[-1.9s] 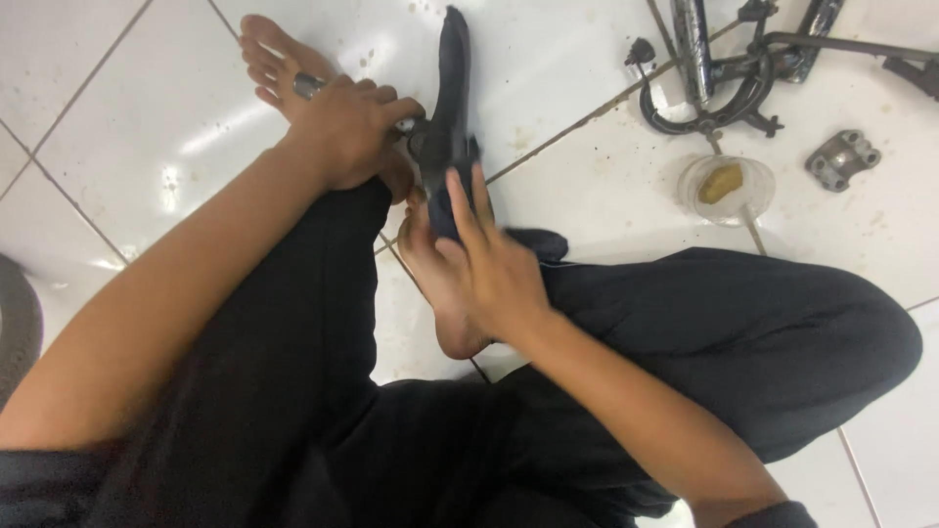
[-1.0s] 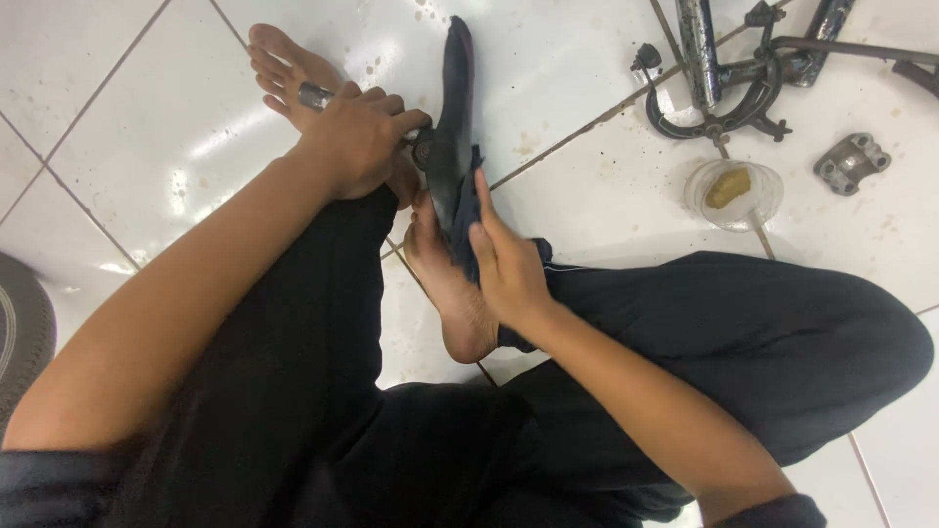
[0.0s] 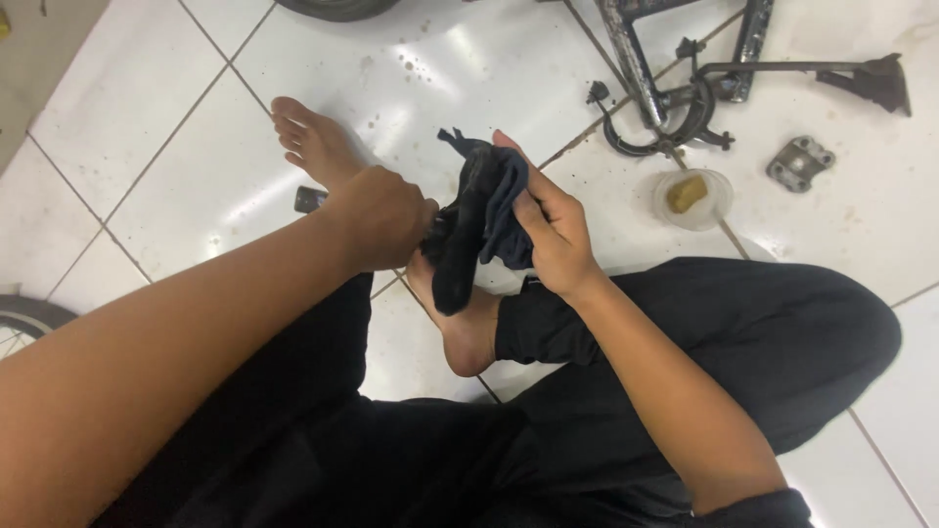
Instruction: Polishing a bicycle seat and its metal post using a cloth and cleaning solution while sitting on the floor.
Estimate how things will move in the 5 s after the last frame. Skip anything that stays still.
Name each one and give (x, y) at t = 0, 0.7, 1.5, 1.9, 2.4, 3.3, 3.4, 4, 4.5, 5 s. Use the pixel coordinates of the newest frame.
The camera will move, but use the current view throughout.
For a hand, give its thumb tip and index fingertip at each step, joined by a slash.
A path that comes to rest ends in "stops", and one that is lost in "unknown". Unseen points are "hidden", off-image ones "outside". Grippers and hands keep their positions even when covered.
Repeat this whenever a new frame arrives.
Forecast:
black bicycle seat with metal post: (464, 227) (459, 253) (441, 217) (444, 194) (436, 202) (446, 200) (445, 196) (446, 194) (440, 187) (467, 224)
dark navy cloth: (503, 205) (487, 230) (470, 243) (474, 250) (475, 247) (483, 244) (484, 247) (485, 256) (465, 232) (483, 186)
left hand: (404, 227)/(398, 229) (416, 230)/(408, 223) (398, 228)/(394, 214) (390, 217)/(386, 195) (384, 221)/(382, 198) (402, 216)/(401, 192) (399, 214)/(399, 192) (402, 212)/(400, 193) (405, 212)/(376, 210) (418, 215)/(403, 212)
right hand: (522, 191)/(510, 137) (505, 242)/(491, 178) (477, 239)/(461, 210) (475, 239)/(460, 219) (471, 223)/(460, 213) (481, 226)/(472, 210) (481, 223)/(477, 231) (485, 243)/(480, 254) (469, 233)/(465, 201) (487, 211)/(496, 153)

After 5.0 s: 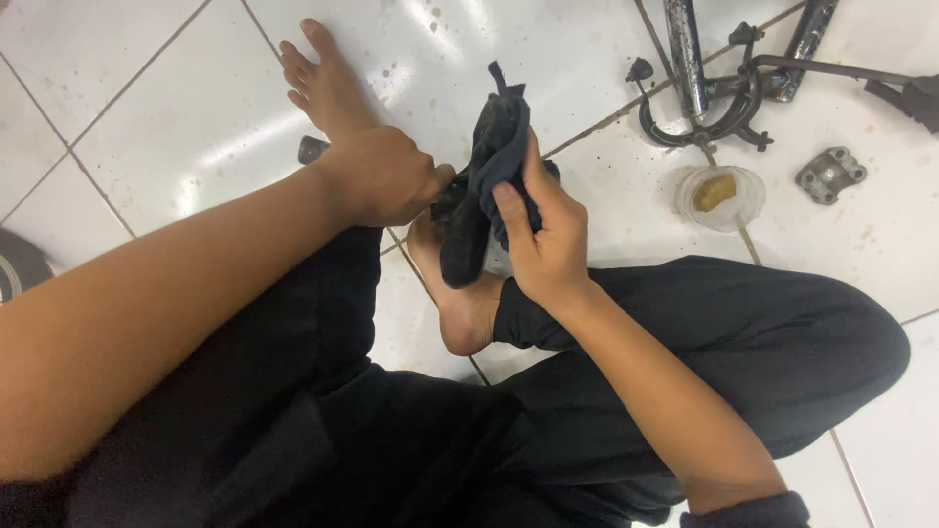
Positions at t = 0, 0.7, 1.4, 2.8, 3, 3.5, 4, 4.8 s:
black bicycle seat with metal post: (474, 202) (486, 186) (544, 181) (501, 165) (504, 156) (495, 173) (481, 137) (443, 121)
dark navy cloth: (506, 161) (520, 165) (560, 212) (520, 220) (524, 186) (514, 219) (545, 208) (532, 136)
left hand: (423, 186)/(406, 181) (432, 184)/(416, 188) (465, 204)/(454, 205) (404, 182)/(386, 191) (407, 188)/(387, 199) (411, 202)/(389, 204) (433, 186)/(403, 196) (431, 159)/(399, 182)
right hand: (506, 188)/(524, 127) (524, 199)/(536, 148) (536, 240)/(520, 198) (529, 247)/(510, 223) (494, 211)/(483, 170) (505, 239)/(492, 202) (528, 233)/(516, 200) (505, 173)/(494, 137)

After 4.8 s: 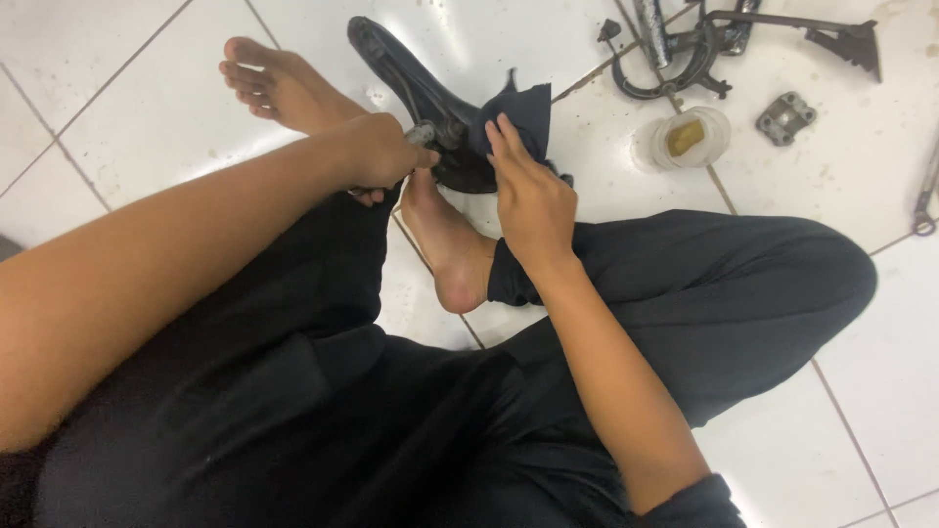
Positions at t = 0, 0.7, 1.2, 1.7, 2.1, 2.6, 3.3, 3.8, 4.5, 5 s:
black bicycle seat with metal post: (437, 117) (448, 135) (455, 142) (448, 137) (456, 141) (461, 151) (483, 148) (506, 144) (489, 140) (485, 143)
dark navy cloth: (521, 120) (518, 156) (521, 151) (521, 150) (536, 135) (530, 156) (516, 132) (514, 178) (539, 151) (580, 133)
left hand: (427, 153)/(396, 176) (420, 158)/(385, 168) (416, 161)/(390, 169) (413, 163)/(387, 164) (411, 167)/(391, 168) (413, 154)/(417, 133) (432, 159)/(422, 145) (437, 159)/(436, 151) (448, 151)/(424, 181) (420, 148)/(411, 150)
right hand: (497, 157)/(486, 121) (531, 154)/(531, 128) (538, 159)/(535, 136) (533, 154)/(533, 126) (554, 141)/(547, 118) (545, 153)/(543, 142) (517, 163)/(518, 130) (506, 212)/(492, 187) (516, 185)/(503, 159) (575, 141)/(592, 111)

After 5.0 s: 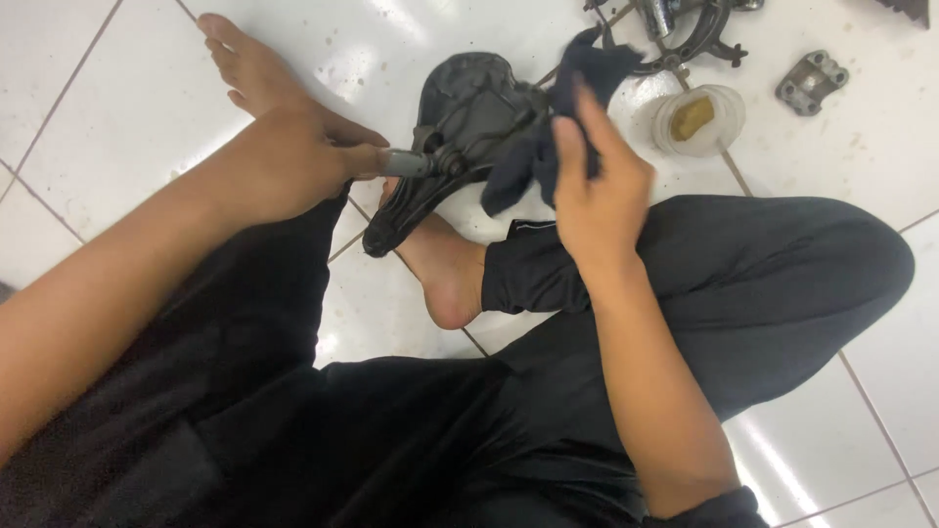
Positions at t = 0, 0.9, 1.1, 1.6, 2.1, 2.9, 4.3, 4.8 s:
black bicycle seat with metal post: (456, 139) (459, 166) (449, 130) (454, 131) (428, 131) (424, 108) (425, 126) (424, 130)
dark navy cloth: (565, 117) (527, 167) (560, 146) (517, 179) (461, 153) (468, 129) (432, 225) (468, 187)
left hand: (381, 158)/(375, 156) (384, 181)/(401, 169) (386, 176)/(376, 142) (376, 133)/(369, 120) (356, 138)/(367, 135) (353, 146)/(383, 115) (366, 155)/(362, 187) (369, 165)/(314, 169)
right hand: (559, 128)/(577, 89) (536, 169)/(536, 152) (569, 158)/(571, 130) (546, 160)/(542, 126) (458, 210)/(424, 182) (460, 158)/(448, 126) (445, 267)/(405, 242) (444, 224)/(440, 173)

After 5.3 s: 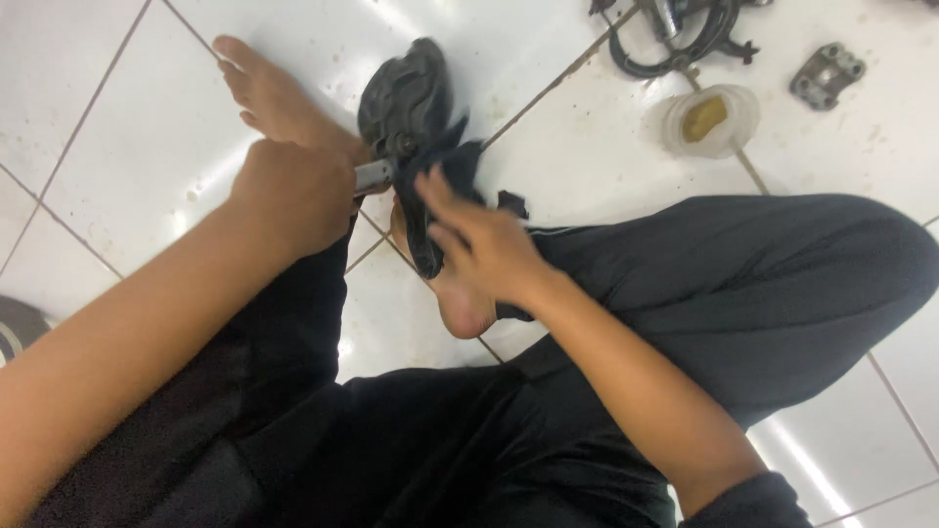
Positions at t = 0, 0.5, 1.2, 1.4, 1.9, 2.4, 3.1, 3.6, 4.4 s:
black bicycle seat with metal post: (411, 139) (426, 133) (436, 159) (441, 153) (441, 185) (414, 157) (422, 140) (422, 128) (413, 106)
dark navy cloth: (448, 173) (452, 159) (447, 209) (435, 171) (494, 123) (480, 81) (417, 185) (423, 186) (450, 147)
left hand: (330, 190)/(315, 195) (363, 189)/(343, 179) (359, 181)/(352, 169) (370, 193)/(357, 188) (392, 207)/(375, 190) (391, 194)/(357, 198) (387, 178)/(363, 181) (379, 169)/(364, 185) (380, 156)/(350, 156)
right hand: (433, 229)/(417, 181) (452, 196)/(431, 157) (443, 252)/(408, 216) (464, 174)/(445, 153) (486, 170)/(496, 109) (483, 151)/(490, 82) (436, 238)/(417, 197) (442, 238)/(426, 192) (468, 157)/(450, 116)

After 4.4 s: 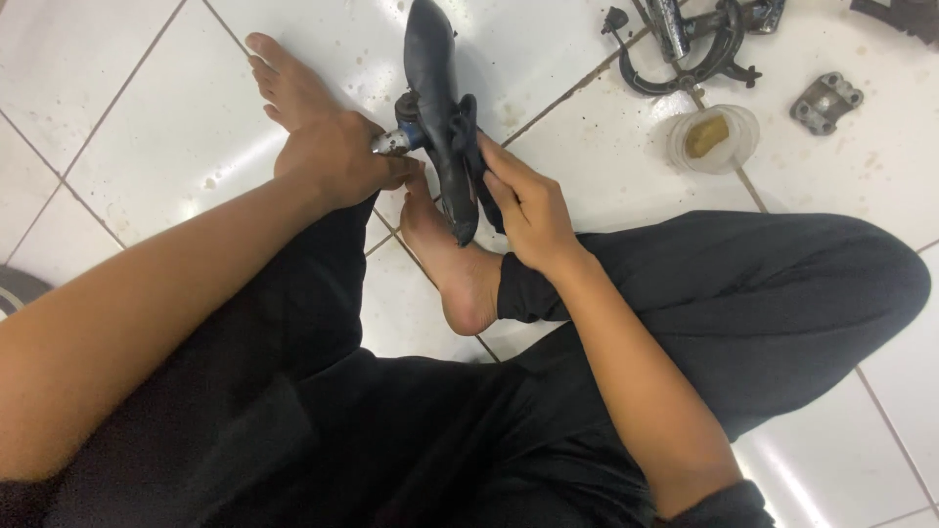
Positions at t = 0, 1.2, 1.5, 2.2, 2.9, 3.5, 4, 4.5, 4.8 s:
black bicycle seat with metal post: (440, 117) (441, 123) (443, 120) (459, 143) (454, 168) (437, 164) (446, 165) (453, 150) (451, 151)
dark navy cloth: (475, 161) (459, 177) (471, 234) (496, 166) (471, 176) (489, 170) (477, 166) (461, 208) (446, 232)
left hand: (405, 164)/(375, 161) (391, 170)/(373, 154) (391, 172)/(374, 154) (414, 182)/(397, 173) (412, 203)/(397, 205) (414, 202)/(384, 211) (407, 195)/(390, 200) (408, 184)/(383, 187) (407, 182)/(388, 176)
right hand: (492, 172)/(478, 131) (484, 191)/(467, 155) (497, 237)/(478, 218) (491, 186)/(496, 135) (476, 217)/(478, 170) (480, 227)/(473, 187) (463, 233)/(475, 174) (482, 239)/(455, 204) (475, 266)/(434, 248)

